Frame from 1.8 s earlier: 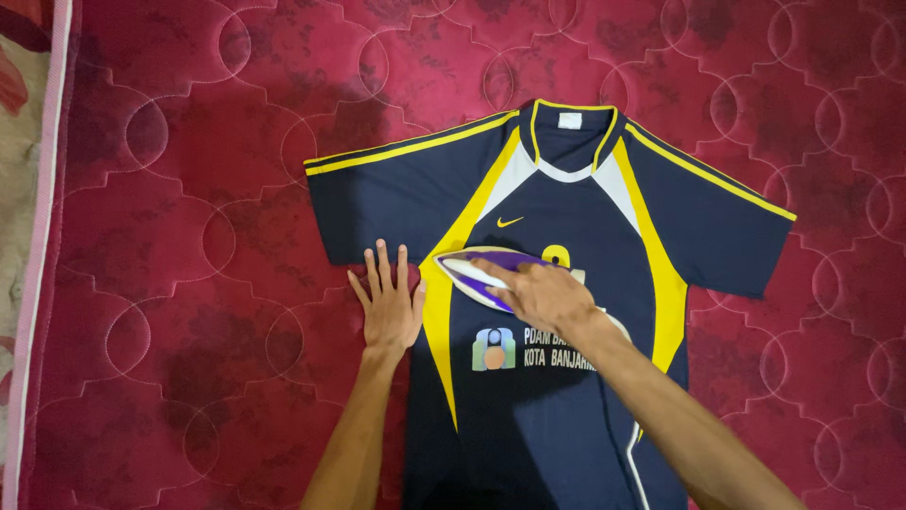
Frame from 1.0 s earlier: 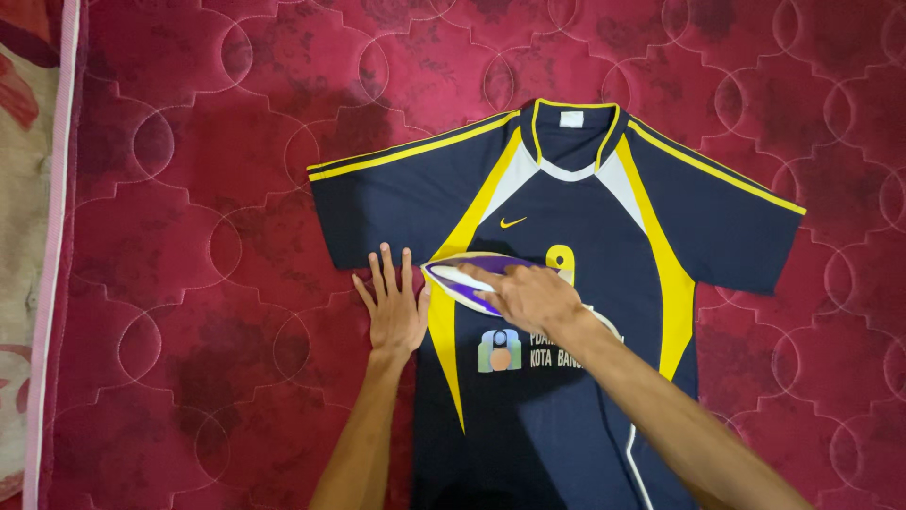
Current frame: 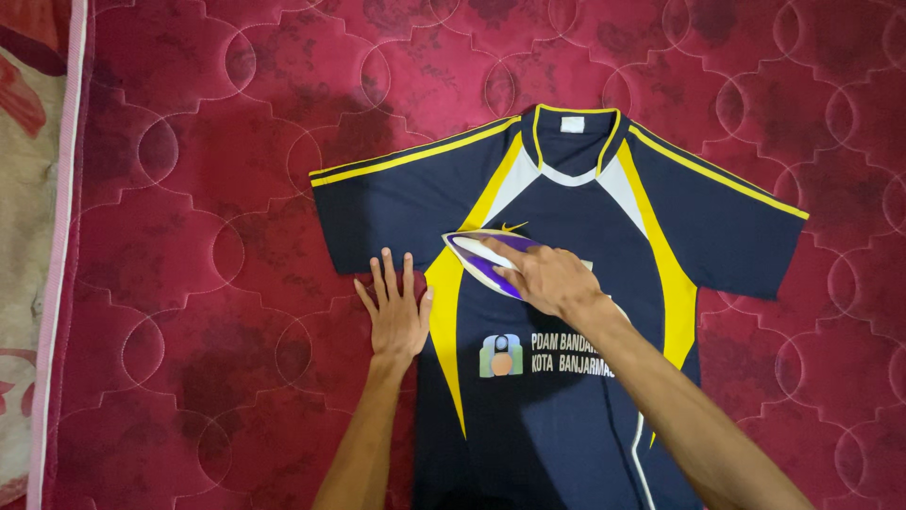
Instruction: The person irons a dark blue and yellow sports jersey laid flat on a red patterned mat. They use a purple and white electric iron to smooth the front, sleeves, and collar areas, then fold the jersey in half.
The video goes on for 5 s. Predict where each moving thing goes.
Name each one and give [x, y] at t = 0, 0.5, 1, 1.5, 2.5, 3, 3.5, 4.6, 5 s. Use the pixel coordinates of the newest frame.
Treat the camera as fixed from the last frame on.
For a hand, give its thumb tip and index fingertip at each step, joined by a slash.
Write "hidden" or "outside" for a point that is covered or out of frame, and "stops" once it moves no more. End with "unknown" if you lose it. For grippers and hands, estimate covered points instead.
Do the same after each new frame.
purple and white electric iron: [510, 269] [508, 271] [516, 270] [526, 265] [546, 233] [540, 225] [540, 225] [541, 209] [547, 197]
left hand: [430, 290]/[407, 256] [428, 290]/[406, 255] [442, 290]/[424, 246] [478, 288]/[457, 248] stops
right hand: [499, 270]/[487, 233] [500, 277]/[484, 242] [509, 276]/[493, 236] [517, 262]/[509, 225] [535, 217]/[541, 173] [538, 205]/[545, 169] [538, 204]/[545, 170] [540, 185]/[551, 153] [544, 173]/[558, 140]

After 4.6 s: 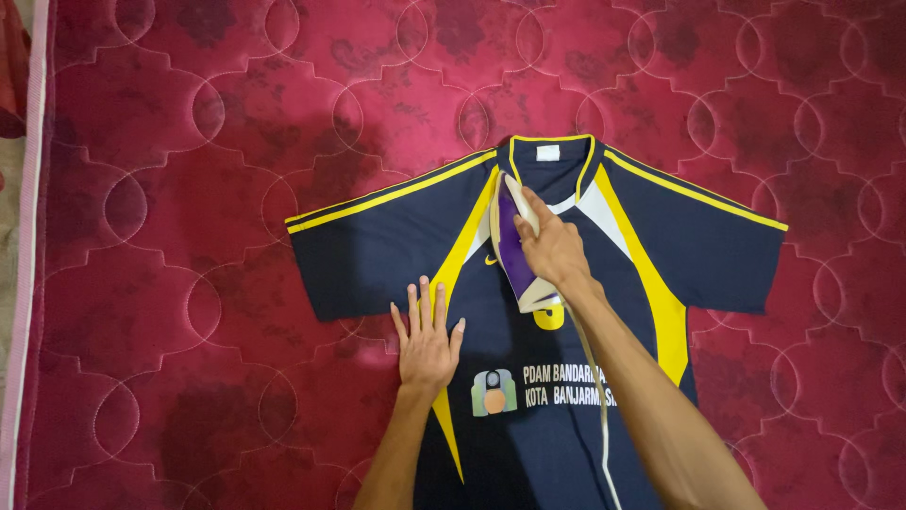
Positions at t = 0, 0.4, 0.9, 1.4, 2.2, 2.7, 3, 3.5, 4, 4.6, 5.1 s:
purple and white electric iron: [522, 244] [527, 232] [517, 220] [501, 235] [502, 212] [499, 221] [487, 256] [490, 256] [483, 229] [471, 210] [454, 231]
left hand: [463, 323]/[438, 285] [462, 323]/[438, 285] [462, 324]/[438, 286] [462, 325]/[438, 286] [365, 316]/[337, 284] [364, 315]/[332, 286] [406, 301]/[380, 270] [527, 277]/[488, 225] [502, 233]/[480, 178] [490, 212]/[473, 160] [463, 233]/[449, 182]
right hand: [519, 220]/[528, 188] [522, 209]/[533, 175] [510, 194]/[519, 163] [493, 208]/[498, 176] [498, 186]/[506, 155] [493, 195]/[507, 165] [487, 238]/[497, 208] [539, 245]/[539, 231] [528, 272]/[549, 236] stops

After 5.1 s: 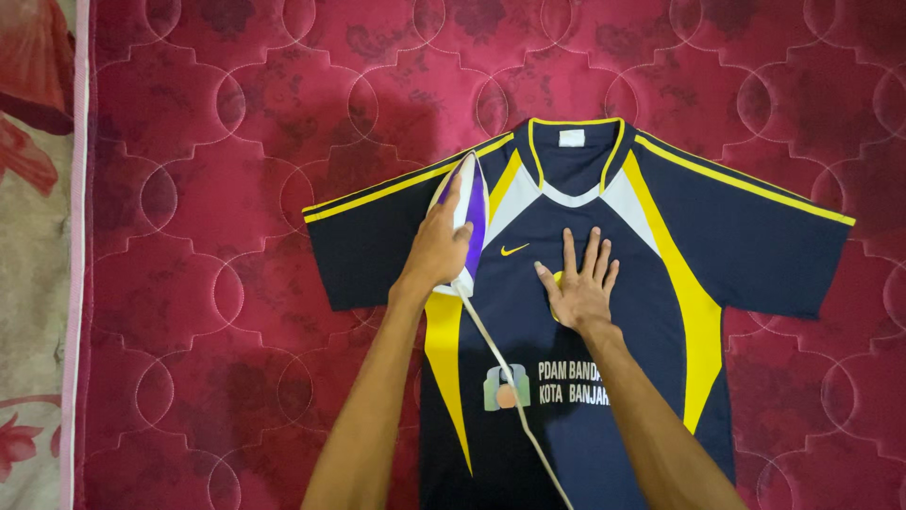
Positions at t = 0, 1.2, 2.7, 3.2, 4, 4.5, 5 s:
purple and white electric iron: [457, 227] [432, 231] [400, 269] [406, 239] [396, 249] [382, 239] [378, 260]
left hand: [466, 229]/[452, 176] [445, 230]/[438, 175] [411, 274]/[406, 221] [426, 238]/[422, 183] [412, 251]/[408, 195] [401, 241]/[387, 185] [396, 266]/[378, 212]
right hand: [539, 267]/[571, 231] [535, 268]/[567, 229] [527, 262]/[559, 227] [481, 282]/[505, 239] stops

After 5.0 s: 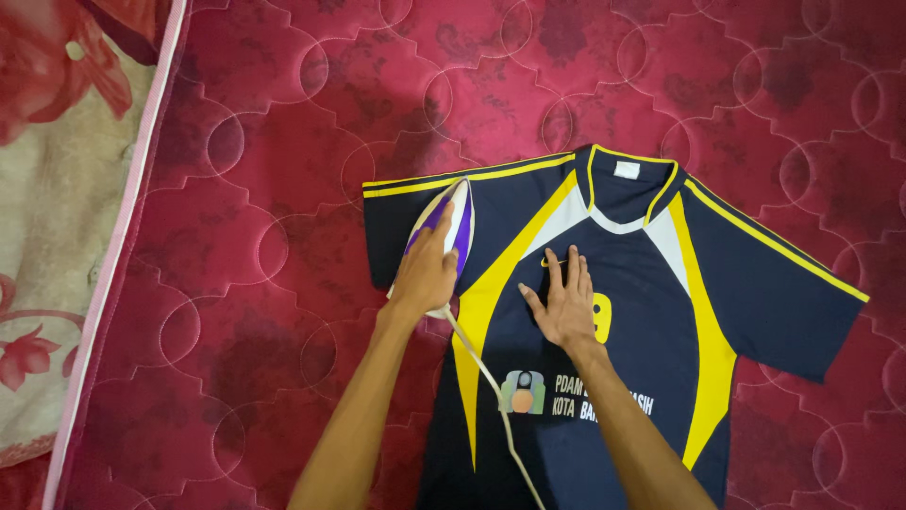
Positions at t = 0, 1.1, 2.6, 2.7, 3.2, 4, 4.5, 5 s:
purple and white electric iron: [436, 246] [422, 262] [383, 249] [379, 245] [371, 265] [365, 327] outside outside
left hand: [452, 255]/[446, 201] [440, 270]/[424, 215] [406, 253]/[371, 207] [402, 242]/[366, 196] [396, 265]/[356, 221] [379, 327]/[340, 287] [480, 501]/[446, 443] outside
right hand: [523, 289]/[551, 250] [523, 287]/[551, 251] [524, 285]/[553, 248] [525, 285]/[553, 248] [525, 287]/[553, 249] [510, 399]/[531, 369] [524, 503]/[511, 466] outside

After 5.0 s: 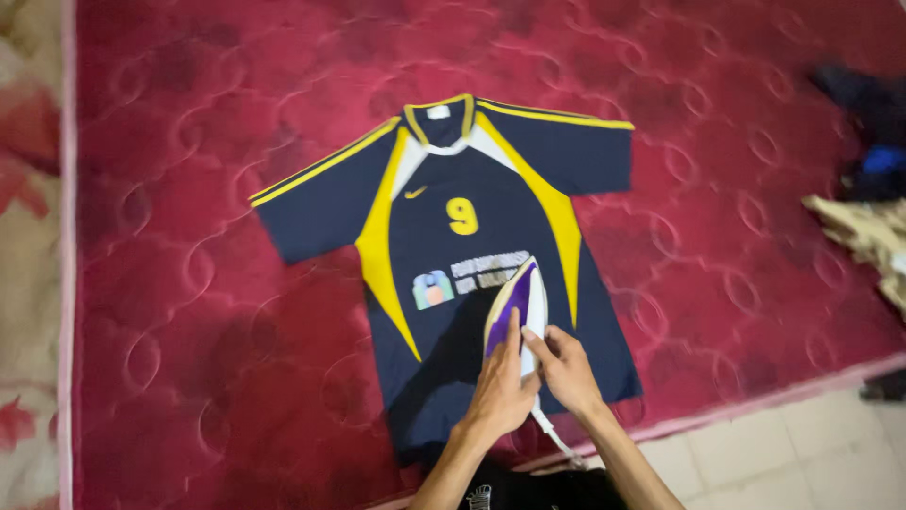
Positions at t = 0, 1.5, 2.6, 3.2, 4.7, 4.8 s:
purple and white electric iron: [517, 329] [791, 287] [797, 298] [789, 312] stops
left hand: [535, 375]/[506, 309] [690, 358]/[672, 331] [678, 356]/[658, 333] [525, 346]/[513, 336] [452, 346]/[431, 328] [459, 321]/[438, 303]
right hand: [527, 334]/[529, 350] [789, 303]/[804, 304] [799, 303]/[821, 317] [693, 344]/[722, 340] [596, 277]/[613, 270] [600, 250]/[614, 245]

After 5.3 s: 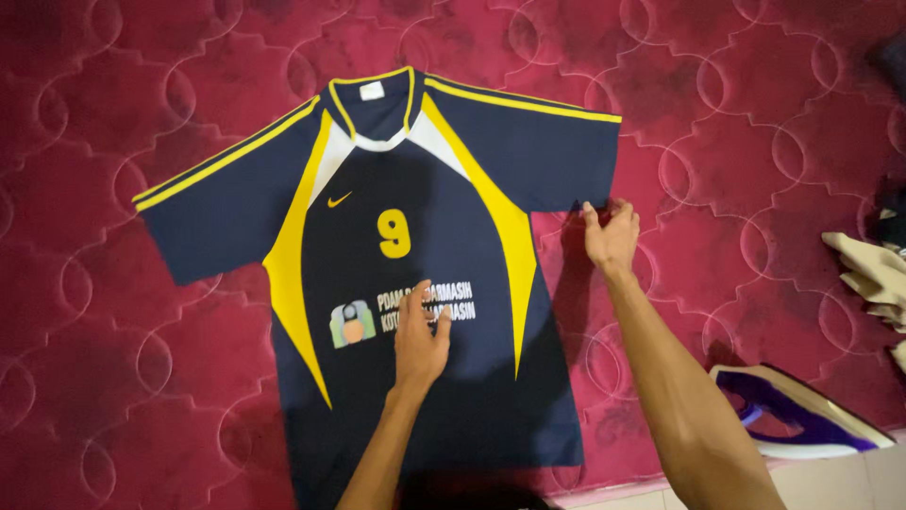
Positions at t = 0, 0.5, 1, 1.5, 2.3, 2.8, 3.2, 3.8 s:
dark blue and yellow sports jersey: [402, 276] [397, 301] [392, 287] [403, 288] [412, 284] [403, 285] [398, 286] [391, 288]
left hand: [446, 311]/[427, 280] [501, 240]/[490, 220] [545, 141]/[542, 152] [532, 200]/[512, 155] [434, 151]/[431, 153] [391, 118]/[392, 133] [347, 117]/[355, 120] [315, 137]/[312, 145]
right hand: [587, 206]/[615, 200] [597, 189]/[616, 190] [537, 185]/[539, 158] [565, 226]/[570, 212] [543, 290]/[553, 279] [497, 292]/[502, 272] [451, 294]/[458, 271] [425, 300]/[430, 276]

